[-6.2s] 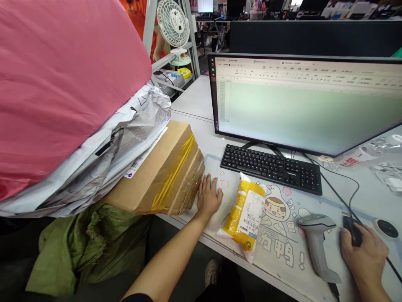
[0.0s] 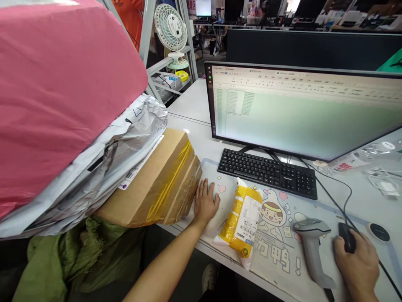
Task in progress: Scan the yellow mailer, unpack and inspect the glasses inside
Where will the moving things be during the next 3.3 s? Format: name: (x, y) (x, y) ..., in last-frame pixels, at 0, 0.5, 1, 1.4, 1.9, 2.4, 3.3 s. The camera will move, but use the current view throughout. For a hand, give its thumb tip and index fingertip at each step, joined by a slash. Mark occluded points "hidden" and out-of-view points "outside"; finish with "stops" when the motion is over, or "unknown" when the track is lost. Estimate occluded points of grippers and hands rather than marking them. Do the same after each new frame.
yellow mailer with white label: (241, 223) (241, 223) (247, 218) (249, 220) (250, 222) (252, 227) (279, 261)
gray handheld barcode scanner: (312, 243) (312, 243) (312, 238) (325, 253) (314, 284) (330, 275) outside
black wired computer mouse: (347, 237) (361, 242) outside outside outside outside hidden
left hand: (215, 194)/(213, 183) (214, 194)/(213, 184) (255, 236)/(235, 210) (248, 223)/(235, 208) (244, 221)/(234, 208) (242, 222)/(233, 208) outside
right hand: (339, 237)/(352, 228) (347, 237)/(362, 230) (306, 254)/(321, 244) (318, 254)/(318, 262) outside/(312, 301) outside/(323, 290) outside

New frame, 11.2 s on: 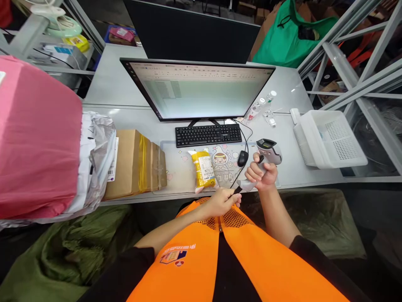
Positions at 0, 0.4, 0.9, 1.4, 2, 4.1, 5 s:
gray handheld barcode scanner: (266, 159) (268, 165) (265, 179) (232, 178) (229, 178) (244, 163) (230, 164)
left hand: (240, 195)/(238, 206) (246, 207)/(241, 209) (220, 175)/(221, 175) (208, 185)/(195, 171) (197, 189)/(198, 171) (198, 183)/(194, 168) (198, 184)/(194, 168)
right hand: (264, 165)/(258, 162) (270, 179)/(263, 176) (268, 193)/(257, 189) (238, 187)/(229, 183) (233, 187)/(224, 182) (235, 172)/(237, 173) (227, 172)/(224, 170)

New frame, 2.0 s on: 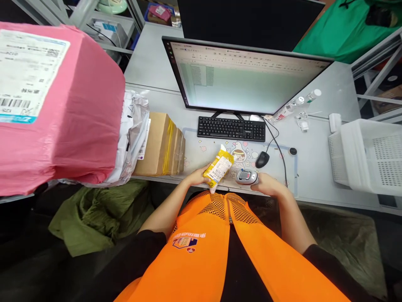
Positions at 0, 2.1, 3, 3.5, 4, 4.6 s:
gray handheld barcode scanner: (247, 178) (270, 167) (251, 164) (247, 165) (245, 168) (245, 168)
right hand: (250, 188)/(242, 181) (259, 174)/(259, 175) (246, 172)/(243, 168) (246, 172)/(245, 168) (243, 176)/(240, 168) (243, 176)/(240, 167)

